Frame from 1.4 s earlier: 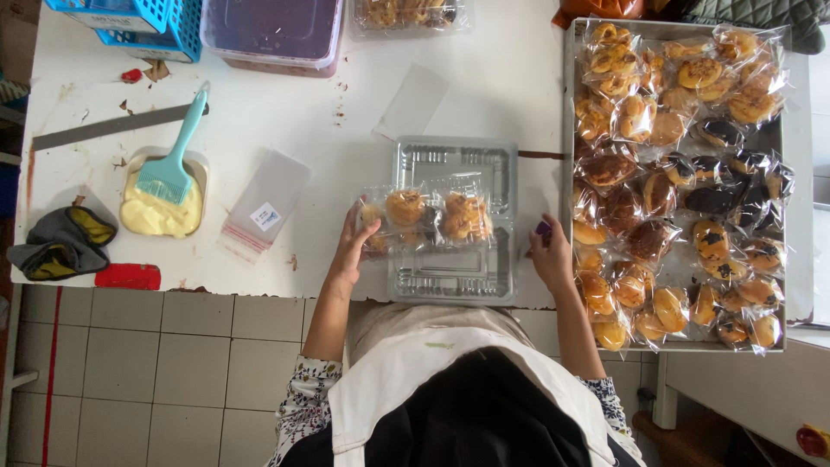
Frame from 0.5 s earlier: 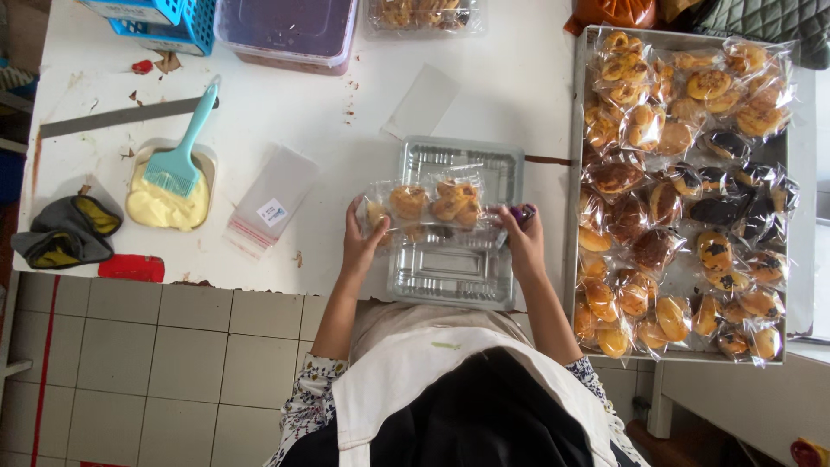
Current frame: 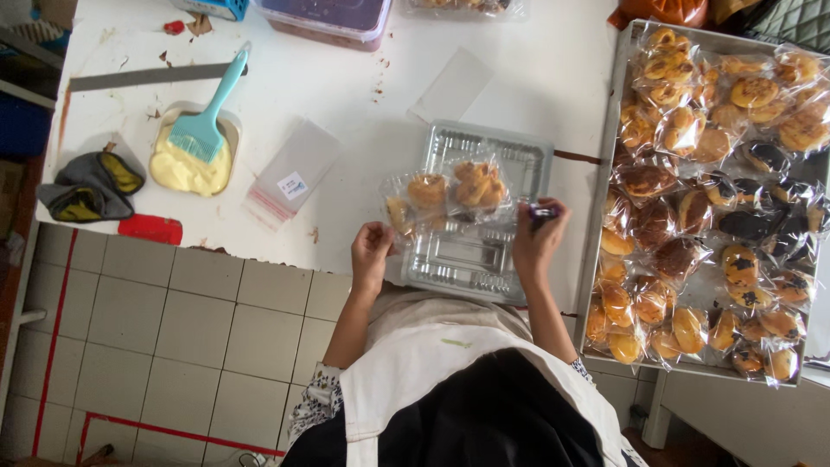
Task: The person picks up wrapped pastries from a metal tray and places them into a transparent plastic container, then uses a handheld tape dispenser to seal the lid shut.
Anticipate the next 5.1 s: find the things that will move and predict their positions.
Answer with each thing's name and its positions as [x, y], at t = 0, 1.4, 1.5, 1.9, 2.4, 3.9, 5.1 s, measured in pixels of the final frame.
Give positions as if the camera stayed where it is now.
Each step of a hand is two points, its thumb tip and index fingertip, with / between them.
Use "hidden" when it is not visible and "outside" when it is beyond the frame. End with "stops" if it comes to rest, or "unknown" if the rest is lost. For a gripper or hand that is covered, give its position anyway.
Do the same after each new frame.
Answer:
small purple stapler: [543, 213] [540, 246] [533, 253] [479, 294] [472, 289] [675, 143] [610, 277]
clear clamshell box of pastries: [447, 198] [452, 210] [449, 209] [430, 204] [432, 209] outside outside
wrapped chocolate-topped pastry: [717, 189] [717, 189] [717, 189] [717, 189] [717, 189] hidden [453, 204]
wrapped brown bun: [694, 211] [694, 211] [694, 211] [694, 211] [694, 211] [504, 143] [473, 185]
left hand: [390, 230]/[388, 229] [381, 228]/[382, 224] [381, 226]/[382, 225] [434, 254]/[438, 257] [438, 259]/[443, 257] [463, 140]/[470, 147] [431, 200]/[416, 177]
right hand: [522, 207]/[542, 202] [515, 246]/[535, 232] [506, 252]/[527, 236] [484, 272]/[473, 277] [474, 265]/[465, 275] [663, 142]/[696, 141] [577, 282]/[610, 247]

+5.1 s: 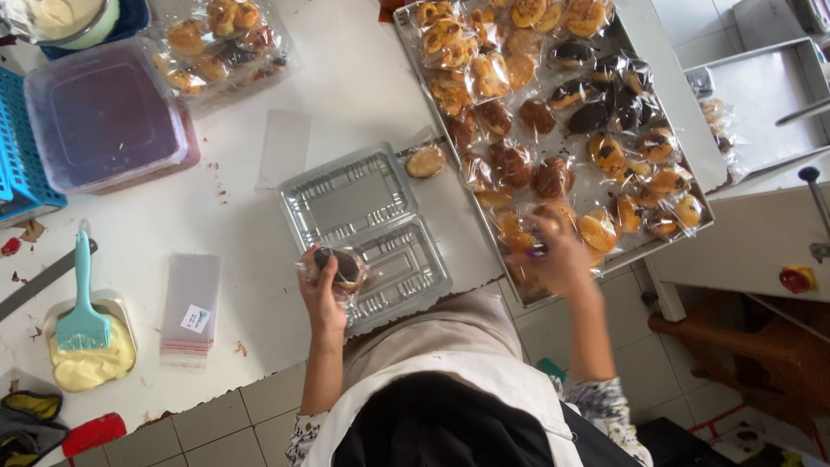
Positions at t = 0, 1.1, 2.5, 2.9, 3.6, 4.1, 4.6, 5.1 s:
small purple stapler: [534, 246] [646, 248] [397, 277] [474, 79] [473, 153] [427, 242] [395, 250] [398, 247]
clear plastic clamshell box: [364, 236] [364, 236] [364, 236] [364, 236] [364, 236] [364, 236] [363, 213] [362, 211]
wrapped chocolate-topped pastry: [340, 269] [282, 318] hidden [403, 250] [403, 250] hidden hidden hidden
wrapped brown bun: [315, 266] [249, 340] hidden hidden hidden hidden hidden hidden
wrapped golden chocolate-speckled bun: [628, 213] [618, 239] [328, 283] [327, 273] [321, 257] hidden hidden hidden
wrapped golden twisted pastry: [490, 74] [490, 74] [490, 74] [476, 50] [417, 136] [387, 237] [378, 227] [377, 223]
wrapped round golden pastry: [520, 69] [520, 69] [520, 69] [520, 69] [416, 149] [356, 257] stops
left hand: [336, 261]/[317, 245] [277, 314]/[270, 301] [380, 255]/[373, 249] [381, 232]/[364, 221] [379, 227]/[351, 198] [404, 286]/[376, 236] [322, 161]/[305, 149] [314, 163]/[303, 155]
right hand: [508, 265]/[522, 218] [594, 252]/[621, 234] [393, 285]/[404, 264] [460, 84]/[492, 60] [451, 158]/[458, 154] [417, 248]/[416, 205] [381, 261]/[379, 219] [384, 257]/[380, 217]

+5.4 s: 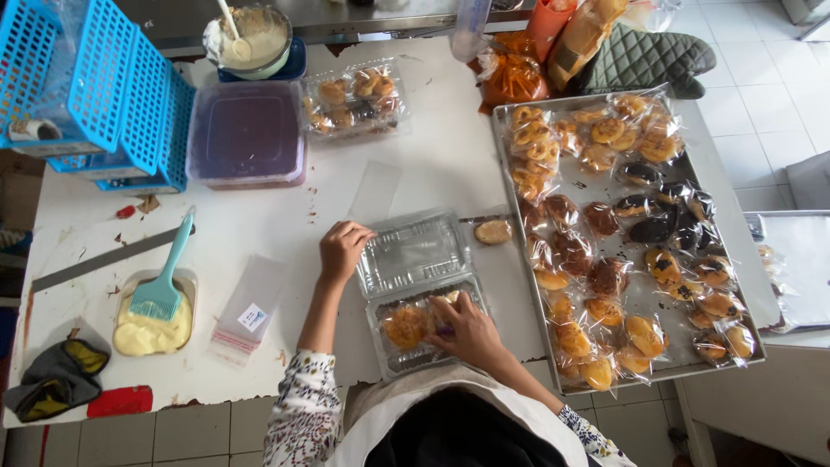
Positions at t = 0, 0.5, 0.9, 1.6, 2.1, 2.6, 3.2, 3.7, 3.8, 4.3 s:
small purple stapler: [444, 332] [527, 294] [509, 333] [513, 349] [491, 305] [482, 302] [480, 312] [483, 318] [484, 319] [486, 327]
clear plastic clamshell box: [420, 293] [426, 294] [414, 299] [419, 341] [401, 330] [399, 327] [404, 335] [405, 339] stops
wrapped golden twisted pastry: [445, 309] [456, 315] [449, 320] [446, 340] [424, 315] [420, 311] [422, 313] [425, 315] [426, 314] [425, 323]
wrapped round golden pastry: [405, 326] [407, 330] [408, 333] [389, 354] [363, 337] [363, 339] [372, 351] [374, 354] stops
left hand: [375, 232]/[369, 233] [420, 352]/[421, 352] [421, 314]/[407, 290] [406, 352]/[413, 311] [376, 320]/[398, 275] [374, 323]/[401, 283] [380, 331]/[404, 294] [379, 334]/[409, 296] [379, 334]/[410, 297] [383, 338]/[413, 303]
right hand: [430, 337]/[433, 295] [503, 290]/[501, 275] [489, 337]/[491, 317] [491, 358]/[493, 339] [468, 328]/[464, 300] [463, 330]/[455, 295] [465, 344]/[453, 303] [461, 348]/[456, 306] [457, 347]/[455, 306] [460, 356]/[457, 318]

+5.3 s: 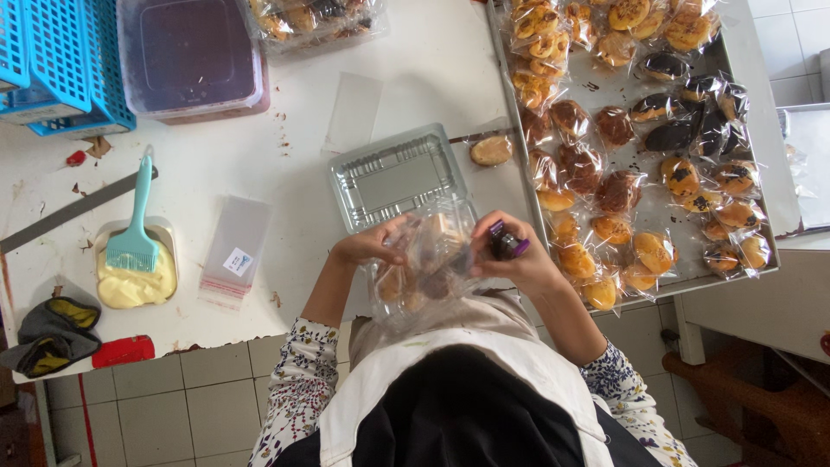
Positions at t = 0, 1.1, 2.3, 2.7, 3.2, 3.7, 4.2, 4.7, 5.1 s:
small purple stapler: [506, 243] [515, 263] [517, 248] [505, 244] [501, 289] [514, 259] [502, 253] [509, 247] [498, 252]
wrapped golden twisted pastry: [441, 240] [444, 239] [454, 257] [457, 262] [442, 260] [465, 268] [458, 258] [449, 264] [447, 269]
wrapped round golden pastry: [390, 280] [391, 266] [386, 280] [381, 282] [369, 283] [371, 283] [387, 277] stops
left hand: [403, 262]/[424, 224] [493, 298]/[482, 267] [448, 259]/[418, 239] [452, 273]/[427, 244] [436, 222]/[444, 228] [433, 217]/[444, 231] [450, 231]/[435, 212] [363, 280]/[355, 272] [374, 282]/[348, 268]
right hand: [474, 271]/[477, 240] [495, 282]/[495, 258] [489, 258]/[494, 231] [491, 240]/[488, 236] [476, 294]/[470, 266] [494, 256]/[493, 249] [480, 261]/[490, 252] [489, 246]/[491, 238] [479, 258]/[482, 242]

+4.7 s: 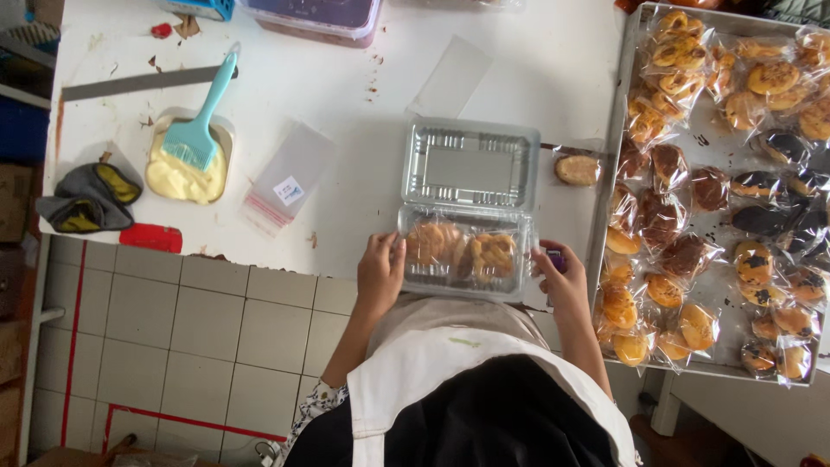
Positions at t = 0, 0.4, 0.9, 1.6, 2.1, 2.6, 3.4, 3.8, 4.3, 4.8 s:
small purple stapler: [555, 259] [542, 260] [530, 260] [557, 223] [572, 194] [467, 284] [564, 245] [515, 274] [493, 291] [523, 272]
clear plastic clamshell box: [463, 254] [459, 256] [464, 256] [476, 217] [465, 194] [486, 194] [477, 217] [469, 210] [467, 207] [449, 104]
wrapped golden twisted pastry: [490, 256] [486, 261] [487, 262] [512, 218] [494, 182] [509, 175] [506, 210] [492, 224] [491, 220] [476, 110]
wrapped round golden pastry: [431, 243] [430, 247] [436, 246] [446, 209] [434, 200] [458, 207] [445, 217] [447, 189] [442, 187] [416, 96]
left hand: [403, 243]/[396, 233] [411, 248]/[389, 226] [414, 247]/[394, 226] [382, 205]/[410, 195] [406, 221]/[416, 222] [440, 241]/[441, 241] [410, 228]/[420, 223] [455, 250]/[456, 253] [459, 249]/[460, 253] [446, 159]/[449, 159]
right hand: [536, 252]/[538, 244] [521, 260]/[527, 246] [499, 273]/[521, 231] [528, 228]/[525, 196] [556, 185]/[561, 192] [467, 261]/[452, 270] [547, 237]/[551, 230] [498, 271]/[508, 258] [499, 267]/[488, 274] [537, 253]/[516, 251]

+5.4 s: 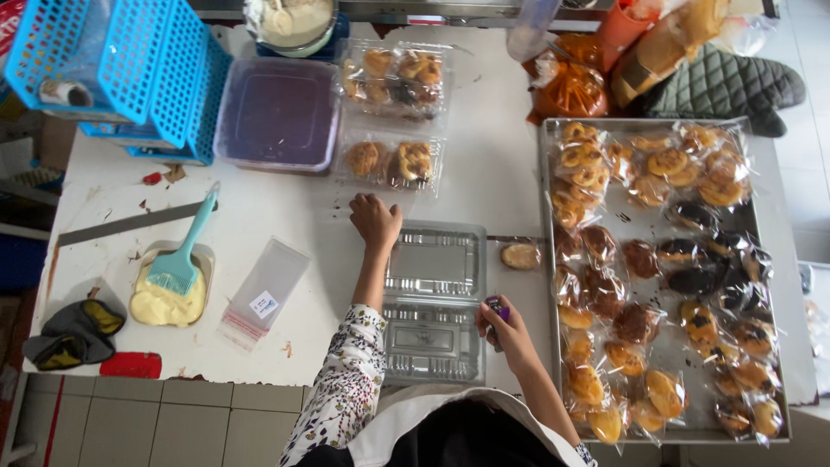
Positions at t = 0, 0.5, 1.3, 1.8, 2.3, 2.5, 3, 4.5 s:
small purple stapler: [495, 315] [498, 309] [515, 236] [659, 208] [505, 297] [411, 315] [670, 341] [480, 334]
empty clear plastic bag: [325, 162] [261, 133] hidden hidden hidden hidden hidden hidden
wrapped pale oval pastry: [520, 256] [520, 256] [517, 214] hidden hidden hidden hidden hidden
wrapped brown bun: hidden hidden hidden [437, 265] [386, 314] [372, 312] [404, 308] [393, 313]
wrapped dark chocolate pastry: hidden hidden hidden hidden [501, 302] [412, 300] hidden hidden
wrapped yellow oval bun: [664, 393] [664, 393] [664, 393] [664, 393] [664, 393] [664, 393] [659, 332] [468, 314]
left hand: [395, 204]/[376, 202] [269, 163]/[270, 169] [445, 209]/[443, 201] [451, 268]/[441, 258] [397, 314]/[384, 293] [393, 315]/[384, 294] [465, 307]/[460, 281] [450, 313]/[441, 289]
right hand: [484, 305]/[483, 312] [489, 298]/[487, 304] [520, 238]/[521, 209] [640, 205]/[666, 204] [503, 306]/[510, 291] [403, 317]/[422, 296] [655, 344]/[677, 319] [481, 331]/[484, 303]

